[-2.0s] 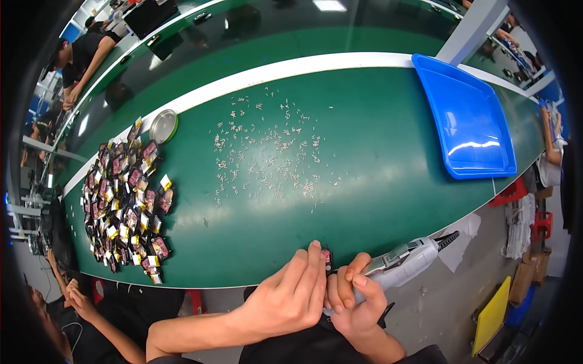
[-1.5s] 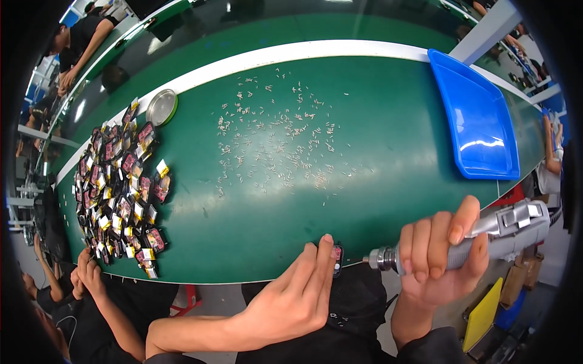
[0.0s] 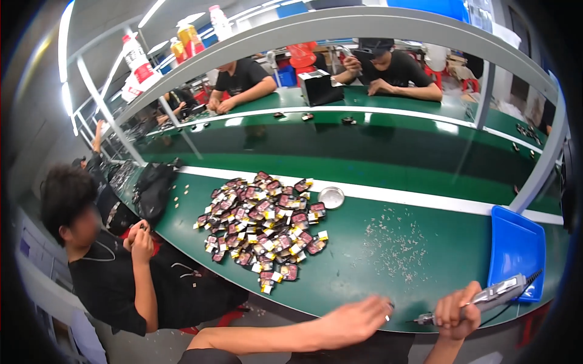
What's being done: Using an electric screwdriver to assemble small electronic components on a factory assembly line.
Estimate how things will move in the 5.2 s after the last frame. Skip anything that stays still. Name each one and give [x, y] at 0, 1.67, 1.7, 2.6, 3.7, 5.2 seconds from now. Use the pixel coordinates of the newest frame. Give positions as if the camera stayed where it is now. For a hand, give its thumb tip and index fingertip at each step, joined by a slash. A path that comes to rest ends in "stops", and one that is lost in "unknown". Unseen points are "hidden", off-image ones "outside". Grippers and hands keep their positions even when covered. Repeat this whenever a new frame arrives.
silver electric screwdriver: [481, 300] [468, 318] [467, 319] [471, 335] [471, 336] [486, 321]
tiny silver screw: hidden hidden hidden [405, 340] [414, 340] [437, 321]
left hand: [372, 324]/[386, 307] [383, 300]/[386, 299] [386, 309]/[390, 308] [403, 336]/[401, 344] [414, 334]/[410, 347] [430, 270]/[430, 272]
right hand: [470, 304]/[464, 304] [474, 310]/[469, 311] [474, 311]/[470, 312] [485, 333]/[480, 331] [496, 330]/[491, 329] [496, 316]/[494, 314]

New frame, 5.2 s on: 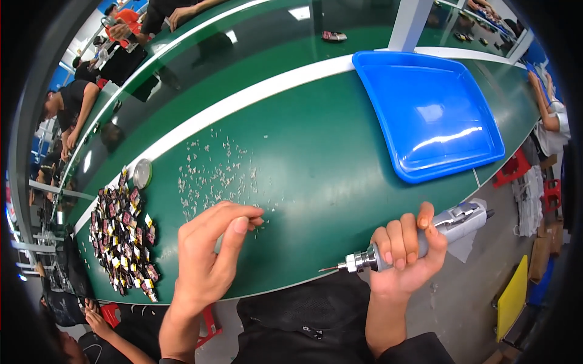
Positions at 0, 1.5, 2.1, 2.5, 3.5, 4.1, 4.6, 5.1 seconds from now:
silver electric screwdriver: [417, 238] [398, 236] [318, 293] [317, 291] [301, 266] [249, 271] [291, 277] [351, 238]
small black and pink component: [333, 36] [240, 256] [242, 285] [243, 279] [254, 277] [254, 278] [252, 290] hidden
tiny silver screw: [321, 270] [311, 278] hidden hidden hidden hidden hidden hidden
left hand: [246, 217]/[257, 212] [242, 280]/[252, 252] [260, 290]/[261, 275] [264, 295]/[262, 279] [264, 300]/[266, 285] [265, 306]/[265, 278] [266, 302]/[266, 279] [110, 250]/[98, 235]
right hand: [434, 224]/[426, 225] [409, 224]/[402, 227] [303, 298]/[297, 296] [298, 298]/[292, 296] [305, 264]/[308, 270] [228, 286]/[260, 276] [268, 298]/[283, 285] [343, 235]/[337, 239]

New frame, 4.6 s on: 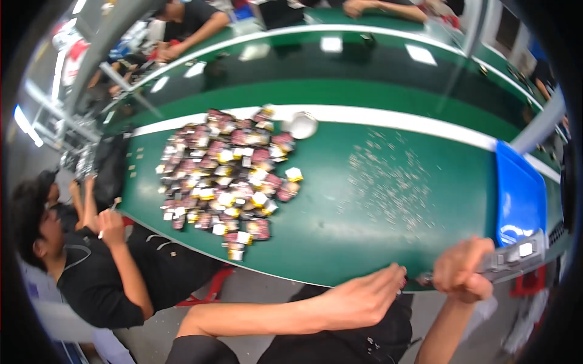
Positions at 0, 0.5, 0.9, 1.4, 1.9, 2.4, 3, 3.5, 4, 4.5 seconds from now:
silver electric screwdriver: [492, 264] [478, 262] [474, 267] [473, 265] [473, 270] [485, 294] [486, 306] [480, 297] [489, 272] [496, 279]
tiny silver screw: hidden hidden hidden hidden hidden [408, 305] [406, 310] [412, 303] [432, 274] hidden
left hand: [377, 299]/[394, 278] [209, 173]/[207, 148] [340, 155]/[346, 141] [337, 152]/[347, 144] [364, 215]/[364, 213] [399, 297]/[397, 302] [405, 306]/[400, 309] [411, 302]/[410, 299] [402, 289]/[392, 298] [476, 201]/[494, 189]
right hand: [470, 279]/[467, 275] [474, 259]/[468, 260] [472, 258]/[466, 260] [475, 257]/[470, 259] [478, 260]/[476, 259] [502, 285]/[498, 284] [503, 299]/[497, 301] [494, 288]/[491, 287] [492, 262]/[489, 259] [503, 270]/[500, 272]

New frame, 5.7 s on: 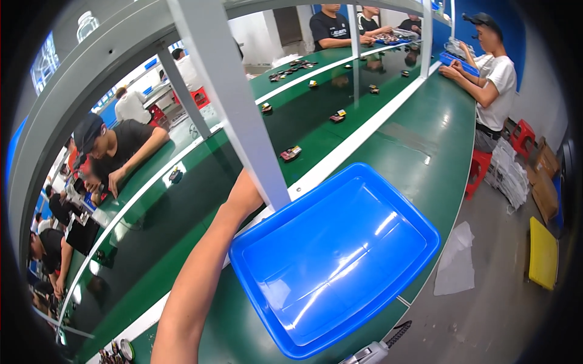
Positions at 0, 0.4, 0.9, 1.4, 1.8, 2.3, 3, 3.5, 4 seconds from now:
silver electric screwdriver: [364, 355] outside outside outside outside outside outside outside outside
small black and pink component: hidden [212, 268] [215, 350] outside outside outside stops
left hand: [275, 180]/[272, 167] [213, 277]/[215, 256] outside outside outside outside stops

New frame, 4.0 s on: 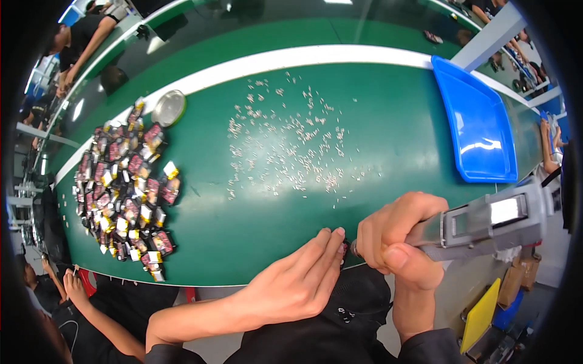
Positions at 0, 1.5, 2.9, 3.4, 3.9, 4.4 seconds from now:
silver electric screwdriver: [455, 232] [452, 223] [459, 266] [465, 273] [465, 250] [459, 221]
tiny silver screw: hidden hidden [362, 290] [367, 290] [384, 269] [383, 249]
left hand: [319, 273]/[329, 247] [233, 114]/[236, 107] [358, 289]/[365, 291] [364, 286]/[362, 288] [357, 251]/[358, 232] [368, 41]/[358, 27]
right hand: [378, 249]/[396, 243] [447, 218]/[443, 217] [485, 251]/[479, 249] [487, 264]/[481, 263] [480, 235]/[474, 234] [455, 215]/[444, 214]

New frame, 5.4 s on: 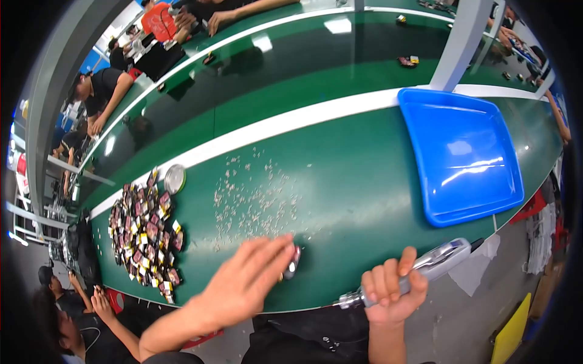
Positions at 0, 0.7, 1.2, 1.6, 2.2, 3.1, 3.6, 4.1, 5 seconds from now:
silver electric screwdriver: [412, 275] [353, 314] [370, 322] [350, 291] [319, 295] [387, 276] [388, 272] [391, 275] [393, 273]
small black and pink component: [292, 262] [303, 295] [300, 300] [306, 300] [306, 300] hidden hidden hidden hidden
left hand: [267, 273]/[291, 242] [286, 300]/[293, 289] [279, 311]/[292, 293] [286, 313]/[293, 290] [289, 313]/[289, 291] [137, 254]/[123, 233] [214, 210]/[212, 201] [213, 201]/[210, 197] [208, 203]/[205, 201]
right hand: [415, 269]/[403, 271] [323, 317]/[320, 314] [369, 324]/[362, 320] [363, 295]/[358, 293] [290, 299]/[315, 295] [383, 271]/[379, 272] [385, 265]/[377, 266] stops

